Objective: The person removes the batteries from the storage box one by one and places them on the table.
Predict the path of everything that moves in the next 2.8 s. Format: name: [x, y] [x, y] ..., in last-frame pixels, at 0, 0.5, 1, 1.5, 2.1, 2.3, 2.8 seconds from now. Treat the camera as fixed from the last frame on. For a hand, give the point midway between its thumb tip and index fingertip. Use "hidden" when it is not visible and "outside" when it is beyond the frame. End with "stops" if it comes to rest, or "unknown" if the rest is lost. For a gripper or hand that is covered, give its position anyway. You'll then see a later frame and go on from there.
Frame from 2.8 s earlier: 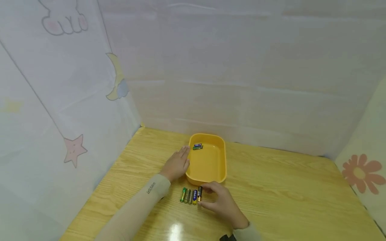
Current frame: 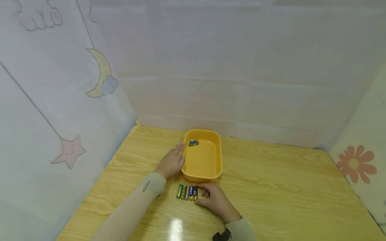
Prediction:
right hand: [199, 196] [200, 195] [203, 190] [205, 186] [208, 171] [209, 161] [209, 146]

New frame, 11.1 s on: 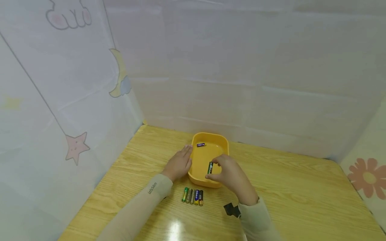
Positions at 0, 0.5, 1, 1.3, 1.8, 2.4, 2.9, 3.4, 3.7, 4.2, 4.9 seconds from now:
dark green battery: [210, 168] [210, 181] [209, 188] [209, 192] [208, 194] [207, 197] stops
right hand: [213, 172] [212, 184] [211, 193] [210, 197] [210, 199] [209, 204] [208, 203] stops

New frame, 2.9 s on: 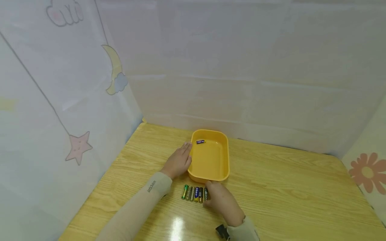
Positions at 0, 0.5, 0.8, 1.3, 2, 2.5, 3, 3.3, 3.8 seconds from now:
right hand: [208, 201] [208, 201] [208, 200] [207, 200] [207, 199] [209, 197] [209, 188] [212, 182] [215, 168]

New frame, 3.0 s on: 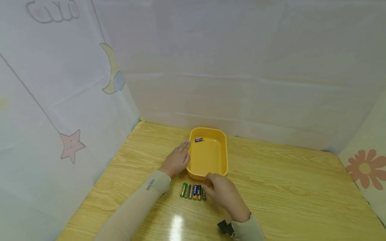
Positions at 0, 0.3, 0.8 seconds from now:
right hand: [207, 186] [211, 180] [213, 166]

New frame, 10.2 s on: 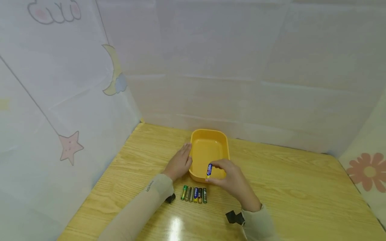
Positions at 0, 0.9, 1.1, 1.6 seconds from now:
blue and yellow battery: [209, 171] [210, 185] [209, 187] [208, 191]
right hand: [212, 173] [212, 188] [212, 189] [210, 194]

